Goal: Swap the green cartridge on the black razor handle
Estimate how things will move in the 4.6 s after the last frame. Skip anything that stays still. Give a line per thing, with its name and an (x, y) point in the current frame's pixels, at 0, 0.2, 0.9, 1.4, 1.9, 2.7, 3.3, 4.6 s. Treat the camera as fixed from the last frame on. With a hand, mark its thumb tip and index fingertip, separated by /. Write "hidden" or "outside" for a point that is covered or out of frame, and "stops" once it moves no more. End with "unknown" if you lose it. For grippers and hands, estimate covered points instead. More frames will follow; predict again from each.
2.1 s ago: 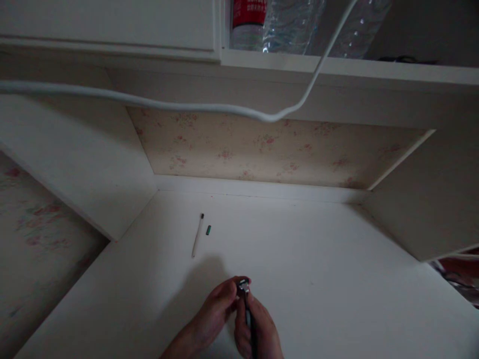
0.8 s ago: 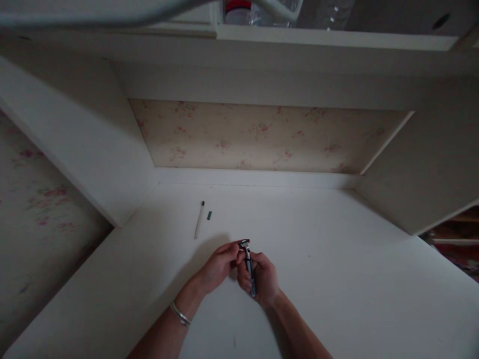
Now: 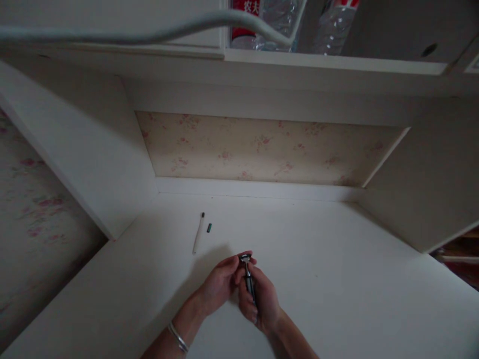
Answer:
black razor handle: (250, 284) (251, 280) (249, 281) (260, 270) (259, 240) (254, 236) (254, 240) (254, 240)
green razor cartridge: (245, 256) (244, 256) (243, 258) (233, 245) (231, 250) (241, 251) (240, 246) (236, 256)
left hand: (238, 257)/(250, 253) (238, 258)/(247, 252) (239, 263)/(246, 253) (233, 252)/(233, 241) (239, 256)/(231, 244) (230, 251)/(230, 248) (230, 251)/(232, 249) (234, 254)/(237, 251)
right hand: (248, 262)/(239, 279) (249, 262)/(245, 282) (248, 265)/(246, 287) (260, 255)/(255, 248) (258, 238)/(256, 238) (256, 238)/(252, 233) (248, 251)/(241, 252) (246, 255)/(241, 255)

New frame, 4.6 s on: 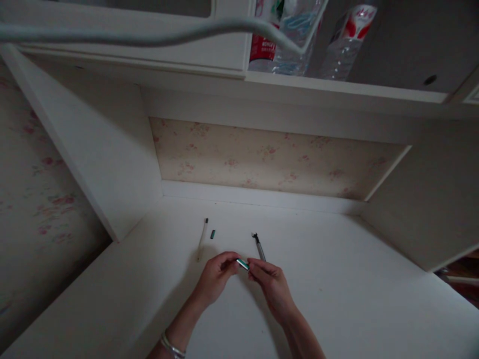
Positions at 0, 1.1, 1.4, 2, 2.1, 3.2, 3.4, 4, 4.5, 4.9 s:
green razor cartridge: (242, 264) (233, 251) (232, 250) (234, 251) stops
white toothbrush: (202, 239) hidden hidden (251, 262) (249, 262) (242, 267) (239, 268) (247, 264) (237, 271) (238, 270)
left hand: (239, 262)/(242, 259) (229, 254)/(231, 248) (228, 254)/(231, 246) (230, 254)/(231, 247) (230, 254)/(231, 247) (230, 253)/(233, 247) (230, 253)/(234, 249) stops

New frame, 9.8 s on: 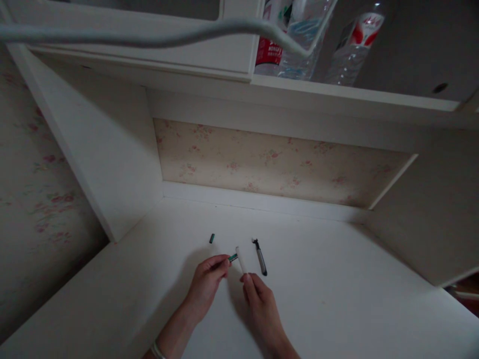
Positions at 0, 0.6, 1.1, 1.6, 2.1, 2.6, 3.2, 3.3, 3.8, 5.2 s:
green razor cartridge: (233, 257) (233, 254) (232, 256) (233, 254) (237, 258) (237, 259) (242, 272) (242, 272) (300, 255) (335, 265)
white toothbrush: (245, 272) (236, 280) (243, 275) (284, 256) (317, 261) (320, 261) (328, 266) stops
left hand: (230, 262)/(231, 259) (227, 261)/(229, 258) (229, 260)/(231, 257) (227, 260)/(229, 256) (232, 263)/(232, 259) (232, 264)/(233, 260) (239, 272)/(242, 272) (239, 273)/(243, 272) (239, 270)/(241, 271) (211, 243)/(217, 236)
right hand: (244, 277)/(239, 289) (241, 280)/(236, 293) (243, 278)/(238, 290) (287, 262)/(283, 258) (323, 266)/(320, 270) (322, 261)/(325, 265) (249, 277)/(242, 268) (249, 277)/(243, 269) (304, 260)/(302, 262) (263, 254)/(265, 247)

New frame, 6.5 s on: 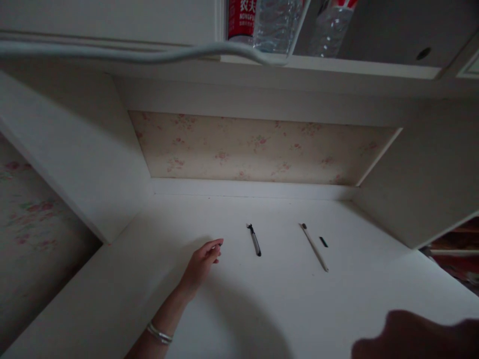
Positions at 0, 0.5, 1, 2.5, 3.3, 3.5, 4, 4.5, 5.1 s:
black razor handle: (254, 240) (254, 240) (254, 240) (235, 275) stops
green razor cartridge: (219, 244) (221, 243) (219, 242) (220, 241) (227, 248) (228, 249) stops
left hand: (220, 246)/(223, 241) (221, 247)/(223, 242) (214, 244)/(218, 235) (215, 245)/(219, 236) (224, 252)/(229, 244) (225, 253)/(229, 244) (226, 255)/(231, 247) (225, 259)/(229, 247) (225, 259)/(228, 249)

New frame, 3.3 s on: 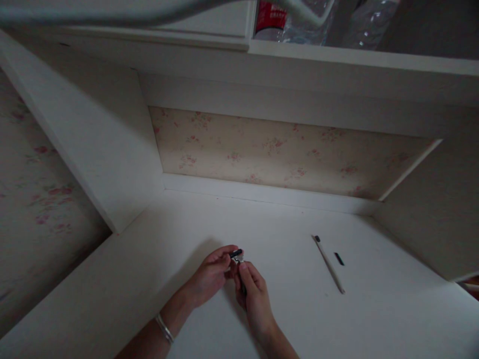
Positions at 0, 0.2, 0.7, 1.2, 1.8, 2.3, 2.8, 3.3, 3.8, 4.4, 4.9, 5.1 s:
black razor handle: (242, 283) (242, 284) (242, 283) (242, 283) (242, 283) (246, 289) (246, 289) (244, 287) (244, 288) (245, 291) (244, 293) (242, 293)
green razor cartridge: (235, 253) (236, 254) (236, 256) (235, 257) stops
left hand: (230, 257)/(235, 248) (231, 258)/(236, 249) (232, 260)/(238, 252) (231, 264)/(236, 252) (231, 265)/(235, 254) (230, 266)/(236, 255) (230, 269)/(238, 259) (230, 268)/(235, 250) (230, 272)/(235, 253) (228, 274)/(236, 257) (227, 272)/(237, 257) (227, 269)/(236, 256)
right hand: (241, 262)/(237, 277) (240, 264)/(236, 277) (241, 264)/(234, 276) (241, 266)/(234, 278) (240, 267)/(232, 279) (242, 266)/(235, 279) (242, 267)/(239, 284) (240, 266)/(237, 281) (240, 268)/(240, 289) (240, 269)/(239, 289) (240, 268)/(235, 288) (240, 269)/(231, 284)

